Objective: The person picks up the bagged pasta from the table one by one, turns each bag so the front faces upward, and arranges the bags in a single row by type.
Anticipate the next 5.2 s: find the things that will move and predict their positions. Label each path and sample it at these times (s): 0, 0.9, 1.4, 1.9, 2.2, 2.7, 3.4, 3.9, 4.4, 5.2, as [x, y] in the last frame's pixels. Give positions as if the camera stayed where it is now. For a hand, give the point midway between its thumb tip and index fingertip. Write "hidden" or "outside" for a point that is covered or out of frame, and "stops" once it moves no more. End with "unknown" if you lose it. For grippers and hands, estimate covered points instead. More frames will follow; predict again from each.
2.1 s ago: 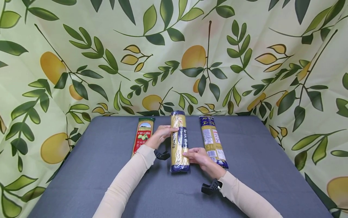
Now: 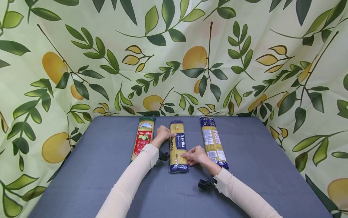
left hand: [175, 135] [176, 132] [185, 135] [191, 136] [196, 137] [200, 138] [203, 139] [205, 139] [210, 138] [211, 133]
right hand: [184, 158] [202, 151] [220, 153] [226, 158] [226, 159] [228, 165] [225, 162] [225, 161] [227, 159] [228, 160]

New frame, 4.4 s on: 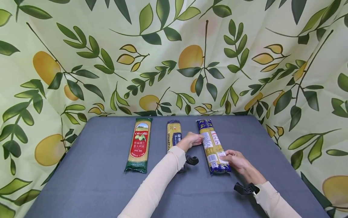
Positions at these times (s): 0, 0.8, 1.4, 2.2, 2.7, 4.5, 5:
left hand: [206, 137] [208, 132] stops

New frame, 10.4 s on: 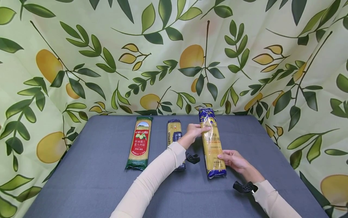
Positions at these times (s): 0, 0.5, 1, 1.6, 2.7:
left hand: [211, 128] [208, 131] [206, 132] [205, 134] unknown

